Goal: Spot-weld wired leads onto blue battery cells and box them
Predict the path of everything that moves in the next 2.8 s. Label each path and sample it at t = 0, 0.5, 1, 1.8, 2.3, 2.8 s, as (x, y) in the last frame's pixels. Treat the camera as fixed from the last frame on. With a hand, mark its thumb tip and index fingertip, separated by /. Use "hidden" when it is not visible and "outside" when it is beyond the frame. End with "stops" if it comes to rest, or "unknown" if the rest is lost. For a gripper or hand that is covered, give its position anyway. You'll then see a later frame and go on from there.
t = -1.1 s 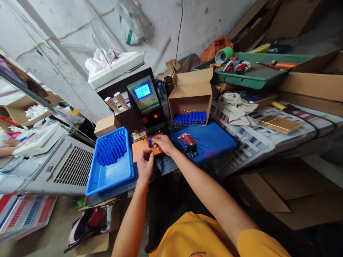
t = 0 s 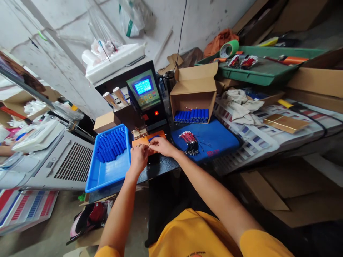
blue battery cell with wired lead: (151, 141) (151, 141) (145, 145) (145, 141) stops
left hand: (148, 147)/(149, 149) (151, 142)/(150, 137) (148, 145)/(146, 144) (149, 143)/(149, 140) stops
right hand: (148, 146)/(150, 146) (154, 137)/(156, 141) (154, 136)/(157, 140) (148, 133)/(151, 136) (146, 136)/(149, 139) unknown

